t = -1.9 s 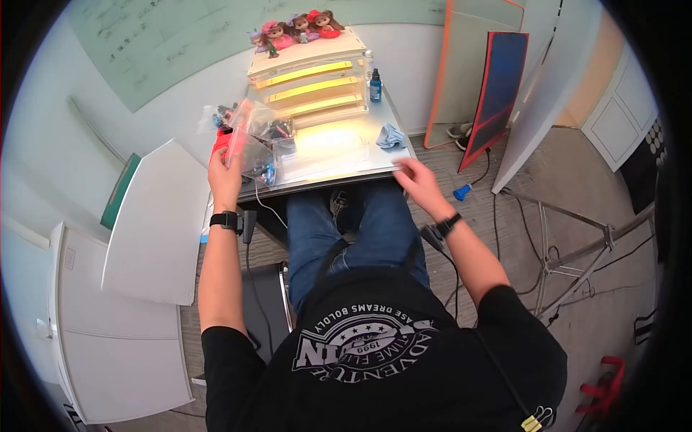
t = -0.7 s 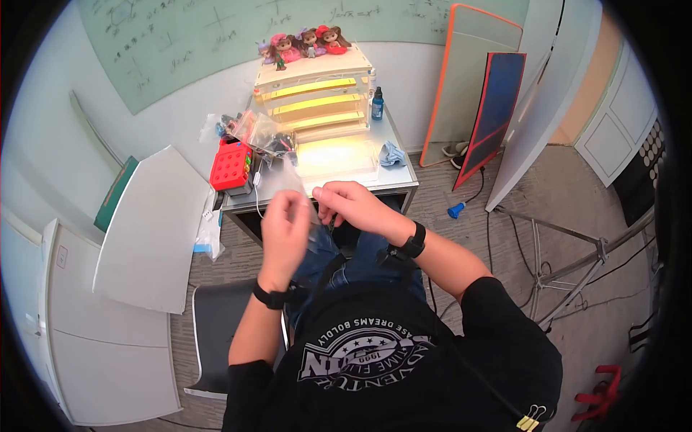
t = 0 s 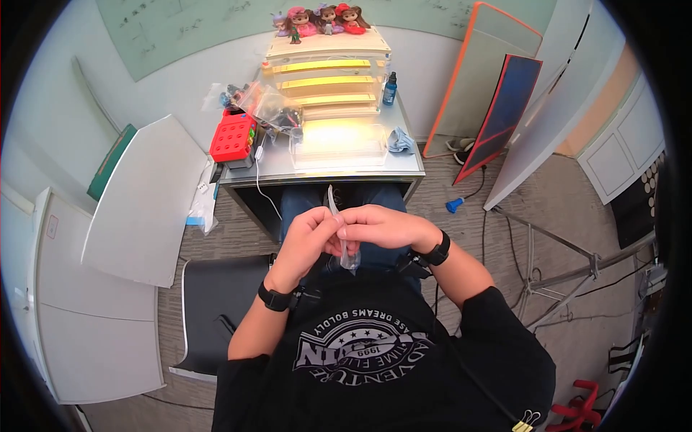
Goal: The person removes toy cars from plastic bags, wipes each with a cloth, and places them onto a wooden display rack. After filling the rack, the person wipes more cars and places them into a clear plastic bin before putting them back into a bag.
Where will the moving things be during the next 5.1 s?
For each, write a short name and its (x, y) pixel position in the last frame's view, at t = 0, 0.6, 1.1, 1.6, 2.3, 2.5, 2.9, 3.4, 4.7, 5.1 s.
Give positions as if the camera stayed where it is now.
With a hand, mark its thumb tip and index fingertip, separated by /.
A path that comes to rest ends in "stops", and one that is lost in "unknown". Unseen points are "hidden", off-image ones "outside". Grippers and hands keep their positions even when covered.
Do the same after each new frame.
clear zip bag of toy cars: (344, 232) (333, 209) (341, 204) (346, 170) (347, 127) (353, 124) (350, 120) (230, 141) (315, 210) (313, 218)
left hand: (336, 215)/(339, 230) (307, 208)/(309, 223) (359, 237)/(334, 185) (306, 180)/(326, 178) (343, 121)/(336, 104) (346, 112)/(339, 95) (345, 105)/(340, 92) (212, 154)/(208, 151) (268, 213)/(275, 220) (268, 215)/(271, 216)
right hand: (339, 228)/(334, 240) (362, 192)/(361, 205) (361, 184)/(357, 198) (392, 154)/(389, 165) (414, 184)/(408, 186) (407, 184)/(401, 186) (404, 185)/(399, 187) (395, 192)/(390, 194) (348, 188)/(341, 198) (345, 191)/(342, 196)

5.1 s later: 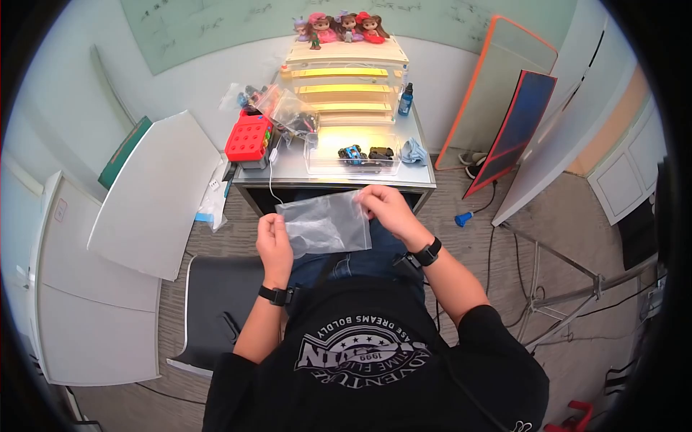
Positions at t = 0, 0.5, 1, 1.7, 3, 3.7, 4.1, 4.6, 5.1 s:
clear zip bag of toy cars: (323, 224) (308, 220) (288, 184) (298, 167) (326, 167) stops
clear zip bag of toy cars: (290, 113) (290, 113) (290, 113) (290, 113) (298, 116) (307, 117) (346, 83) (387, 145) (381, 126)
clear plastic bin: (353, 156) (353, 156) (353, 156) (359, 153) (379, 155) (376, 154) (369, 154) stops
left hand: (279, 217)/(283, 219) (270, 208)/(274, 210) (294, 197)/(295, 195) (279, 173)/(270, 177) (284, 113)/(272, 114) (292, 104)/(289, 105) (318, 72)/(317, 71) (362, 124)/(361, 121) (335, 137)/(335, 135)
right hand: (357, 199)/(353, 203) (353, 199)/(352, 204) (333, 204)/(330, 202) (389, 165)/(394, 162) (424, 168)/(426, 159) (407, 172)/(407, 161) (382, 177)/(379, 162) (394, 164)/(374, 156) (417, 125)/(412, 121)

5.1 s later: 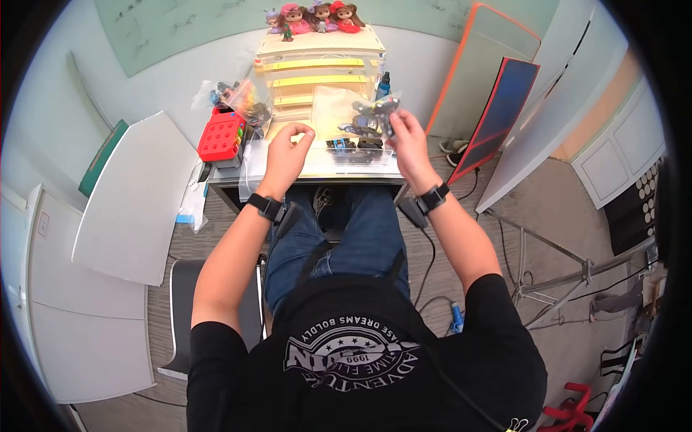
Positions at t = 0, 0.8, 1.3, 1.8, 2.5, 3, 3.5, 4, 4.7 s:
clear zip bag of toy cars: (254, 168) (254, 168) (254, 168) (254, 168) (261, 175) (264, 177) (183, 167) (216, 140) (208, 140)
clear zip bag of toy cars: (355, 117) (348, 104) (299, 176) (290, 190) (256, 179) (266, 170) (194, 142) (220, 133) (211, 134)
left hand: (308, 130)/(308, 129) (318, 148)/(300, 127) (265, 181)/(272, 181) (250, 200)/(259, 207) (228, 194)/(231, 196) (245, 192)/(251, 193) (151, 145)/(150, 144) (193, 155)/(183, 157) (184, 145)/(182, 144)
right hand: (394, 114)/(388, 110) (368, 86)/(367, 81) (339, 145)/(334, 145) (344, 143)/(331, 152) (337, 169)/(333, 179) (352, 191)/(347, 198) (332, 205)/(330, 209) (345, 204)/(344, 208) (342, 204)/(340, 209)

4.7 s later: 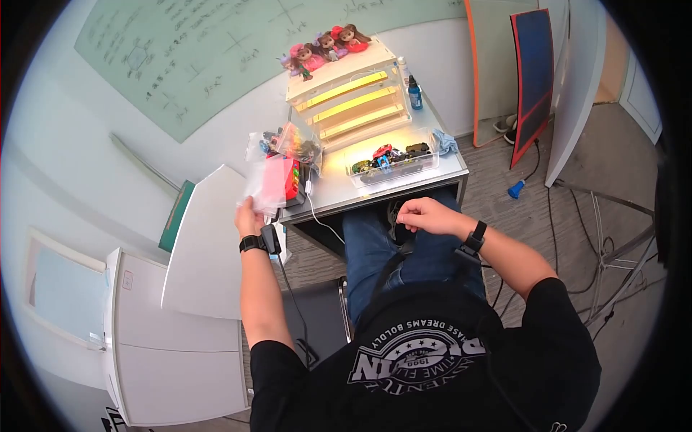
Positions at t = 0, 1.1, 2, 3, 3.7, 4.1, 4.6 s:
clear zip bag of toy cars: (268, 186) (278, 147) (274, 154) hidden (273, 161) stops
clear zip bag of toy cars: (270, 179) (278, 147) (273, 153) hidden (273, 155) stops
clear zip bag of toy cars: (301, 147) (301, 147) (301, 147) (305, 149) (400, 157) (394, 178) (384, 214)
left hand: (248, 194)/(247, 193) (272, 161)/(276, 153) (278, 155)/(280, 159) (295, 138)/(291, 141) (355, 147)/(359, 146) (353, 178)/(365, 172) (374, 204)/(375, 209)
right hand: (399, 218)/(399, 222) (419, 209)/(419, 214) unknown

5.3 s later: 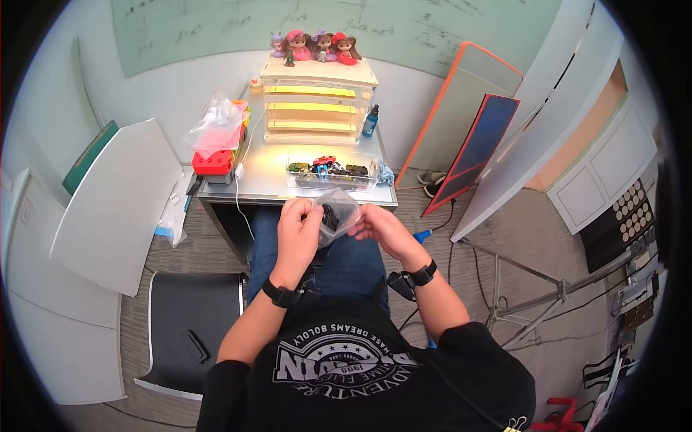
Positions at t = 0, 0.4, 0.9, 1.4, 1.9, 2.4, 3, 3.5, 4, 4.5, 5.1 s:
clear zip bag of toy cars: (335, 216) (346, 168) (333, 148) (372, 127) (302, 194) (259, 178) (260, 171) stops
clear zip bag of toy cars: hidden hidden hidden hidden hidden hidden hidden hidden (221, 113) (213, 111) (220, 80)
left hand: (318, 207)/(315, 217) (314, 153)/(320, 158) (312, 177)/(298, 160) (317, 180)/(299, 158) (260, 186)/(269, 191) (233, 181)/(229, 185) (282, 201)/(265, 180) (282, 210)/(269, 175) (222, 123)/(212, 111) (204, 111)/(202, 109) (206, 60)/(202, 62)
right hand: (365, 207)/(355, 219) (370, 157)/(362, 155) (347, 133)/(354, 116) (388, 114)/(394, 102) (318, 152)/(318, 158) (338, 158)/(335, 158) (355, 182)/(361, 167) (352, 179)/(370, 156) (354, 179)/(369, 159) (358, 183)/(369, 163) (361, 182)/(369, 165)

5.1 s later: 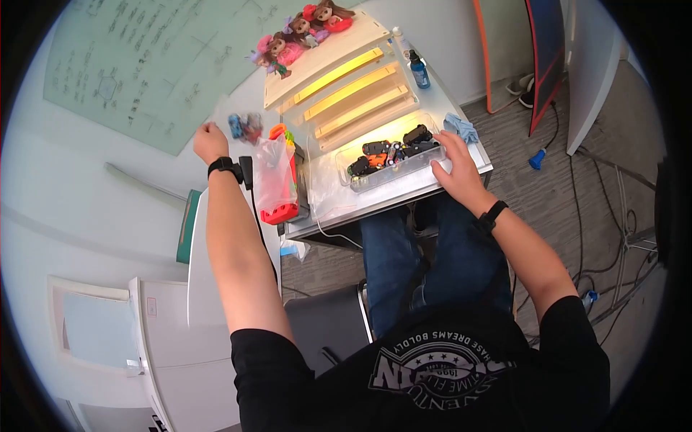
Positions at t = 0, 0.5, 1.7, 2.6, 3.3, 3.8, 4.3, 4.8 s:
clear zip bag of toy cars: (242, 125) (276, 171) (424, 237) (420, 226) (406, 210) (406, 115) (393, 119) (385, 123)
left hand: (212, 124)/(212, 126) (216, 153)/(226, 151) (418, 211)/(423, 223) (389, 220)/(396, 227) (362, 213)/(370, 214) (360, 204)/(369, 198) (362, 204)/(368, 199) (372, 202)/(376, 198)
right hand: (436, 163)/(436, 137) (439, 159)/(445, 134) (426, 223)/(427, 229) (443, 195)/(440, 205) (439, 193)/(415, 204) (422, 107)/(418, 80) (392, 90)/(390, 85) (378, 89)/(375, 84)

